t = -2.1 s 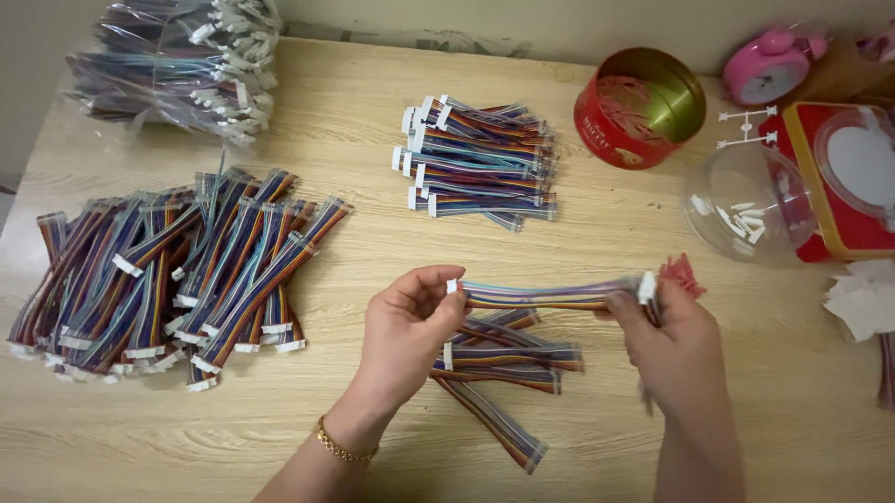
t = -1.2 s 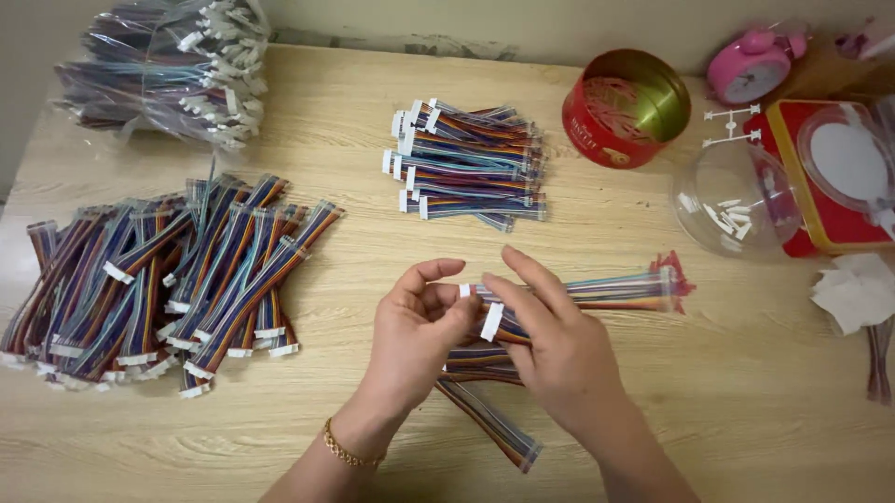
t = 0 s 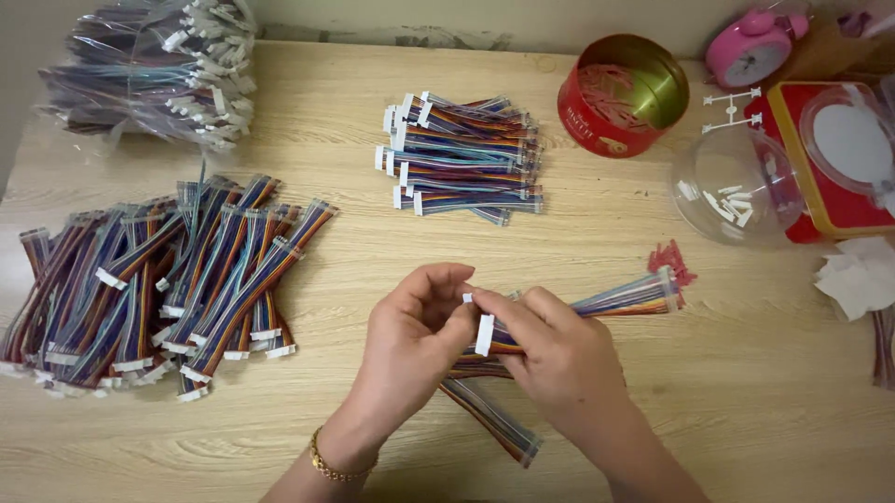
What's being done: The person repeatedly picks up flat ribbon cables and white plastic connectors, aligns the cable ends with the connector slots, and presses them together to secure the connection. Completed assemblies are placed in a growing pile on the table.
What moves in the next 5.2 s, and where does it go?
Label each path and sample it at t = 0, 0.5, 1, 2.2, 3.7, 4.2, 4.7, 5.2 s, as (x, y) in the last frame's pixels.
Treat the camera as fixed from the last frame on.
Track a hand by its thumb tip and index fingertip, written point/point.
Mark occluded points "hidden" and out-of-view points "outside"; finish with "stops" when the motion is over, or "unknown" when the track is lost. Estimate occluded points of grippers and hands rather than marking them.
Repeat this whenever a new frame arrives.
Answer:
multicolored ribbon cable with white connector: (576, 306) (567, 310) (569, 311) (566, 301) (528, 297) (514, 299) stops
multicolored ribbon cable with wide white connector: (512, 341) (514, 347) (519, 340) (525, 325) (509, 319) (505, 329) stops
left hand: (467, 307)/(471, 273) (473, 303)/(465, 278) (477, 308)/(467, 273) (476, 300)/(487, 292) (470, 319)/(483, 306) (469, 325)/(484, 317) (460, 317)/(476, 312) (467, 327)/(482, 318)
right hand: (502, 360)/(479, 291) (504, 359)/(478, 295) (497, 349)/(480, 293) (491, 337)/(480, 285) (494, 324)/(517, 329) (492, 333)/(523, 336) (491, 327)/(512, 334) (494, 334)/(510, 335)

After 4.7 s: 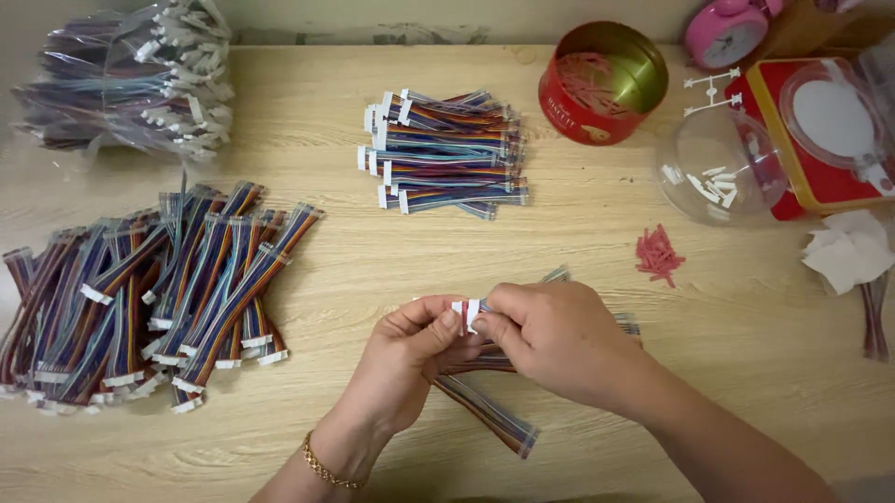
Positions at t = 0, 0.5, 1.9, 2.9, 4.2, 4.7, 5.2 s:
multicolored ribbon cable with white connector: (512, 293) (506, 291) (494, 287) (493, 296) (442, 187) (457, 201) (477, 223)
multicolored ribbon cable with wide white connector: (492, 317) (495, 323) (482, 308) (482, 323) (697, 277) (684, 263) (697, 297)
left hand: (450, 313)/(467, 307) (457, 323)/(472, 312) (437, 298)/(451, 294) (448, 329)/(459, 322) (388, 202)/(376, 184) (400, 211)/(392, 206) (449, 261)/(448, 246)
right hand: (481, 322)/(503, 327) (483, 329)/(500, 329) (473, 315)/(490, 319) (465, 336)/(484, 333) (673, 269)/(682, 269) (655, 257)/(678, 264) (649, 289)/(651, 291)

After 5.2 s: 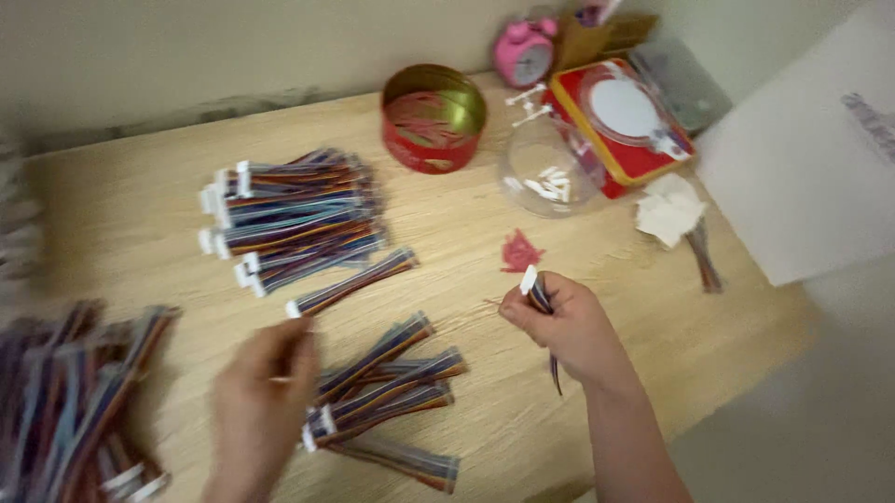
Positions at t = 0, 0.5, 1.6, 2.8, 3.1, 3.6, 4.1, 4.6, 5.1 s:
multicolored ribbon cable with white connector: (352, 284) (352, 284) (353, 291) (388, 321) (386, 320) (405, 317) (428, 309) (417, 326) (427, 322)
multicolored ribbon cable with wide white connector: (544, 303) (407, 388) (418, 382) (476, 313) (481, 310) (501, 296) (368, 390) (361, 395) (381, 374)
small red plastic strip: (494, 302) (363, 393) (375, 383) (446, 251) (450, 253) (472, 265) (429, 301) (383, 340) (333, 382)
left hand: (314, 345)/(310, 329) (349, 387)/(360, 393) (292, 342)/(284, 326) (278, 377)/(281, 371) (283, 375)/(286, 357) (293, 364)/(299, 351) (310, 372)/(326, 355) (325, 376)/(336, 363) (321, 378)/(337, 357)
right hand: (506, 308)/(509, 309) (373, 416)/(364, 386) (383, 411)/(371, 366) (457, 261)/(445, 242) (451, 278)/(452, 246) (467, 284)/(473, 253) (366, 396)/(326, 354) (359, 412)/(305, 369) (354, 400)/(328, 365)

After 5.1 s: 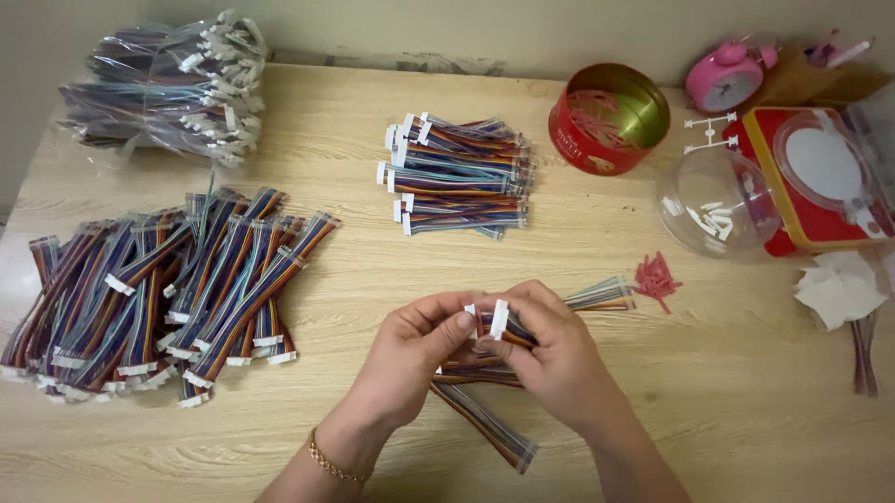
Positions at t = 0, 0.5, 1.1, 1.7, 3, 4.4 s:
multicolored ribbon cable with wide white connector: (523, 331) (518, 334) (517, 344) (522, 334) (524, 338) (501, 327)
right hand: (490, 344)/(480, 304) (500, 352)/(481, 299) (497, 347)/(483, 303) (492, 343)/(483, 298) (489, 344)/(487, 303) (490, 326)/(511, 333)

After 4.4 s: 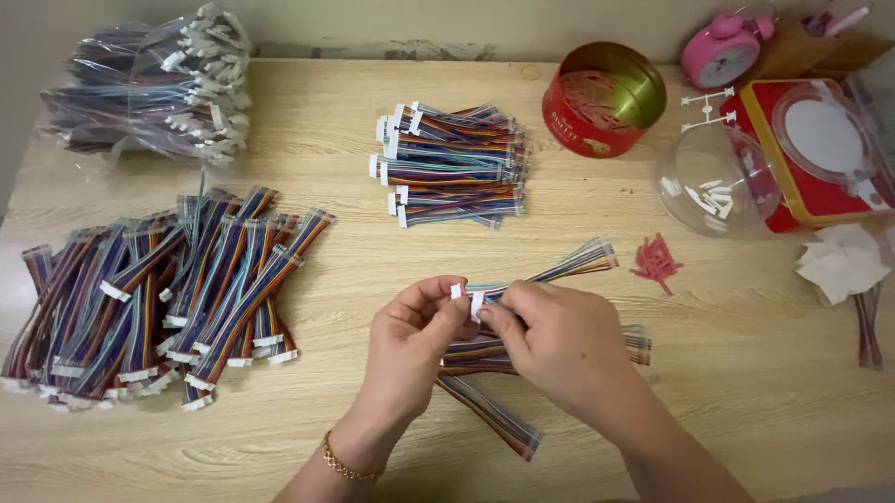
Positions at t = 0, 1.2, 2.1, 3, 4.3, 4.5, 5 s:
multicolored ribbon cable with white connector: (536, 278) (539, 283) (450, 197) (463, 195) stops
multicolored ribbon cable with wide white connector: (496, 312) (528, 308) (695, 297) (685, 305) (490, 320) (497, 322) (503, 327)
multicolored ribbon cable with white connector: hidden hidden hidden (477, 278) (531, 301) (519, 297) (543, 288)
small red plastic strip: hidden hidden (654, 276) (645, 283) (483, 285) (453, 285) (461, 299)
left hand: (459, 301)/(465, 288) (444, 303)/(456, 289) (388, 210)/(371, 205) (413, 282)/(410, 267) (455, 304)/(457, 290) stops
right hand: (485, 311)/(506, 318) (519, 309)/(536, 317) (675, 293)/(684, 296) (646, 294)/(646, 271) (480, 336)/(456, 285) (472, 335)/(461, 284) (489, 340)/(466, 284)

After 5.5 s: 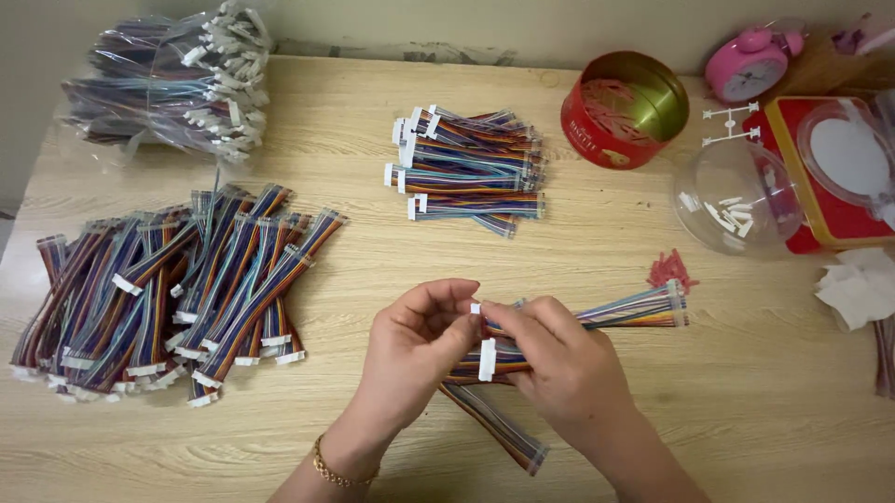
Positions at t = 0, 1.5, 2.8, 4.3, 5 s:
multicolored ribbon cable with wide white connector: (515, 362) (534, 353) (524, 334) (509, 331) (500, 322)
multicolored ribbon cable with white connector: (585, 316) (582, 316) (569, 304) (525, 308) (518, 311)
small red plastic strip: (484, 326) (490, 317) (483, 305) (480, 328) (469, 319)
left hand: (471, 319)/(475, 289) (469, 310)/(479, 285) (477, 313)/(486, 307) (473, 330)/(491, 320) (461, 309)/(479, 306)
right hand: (507, 368)/(486, 305) (503, 358)/(493, 300) (508, 354)/(488, 298) (500, 335)/(517, 337) (489, 331)/(507, 335)

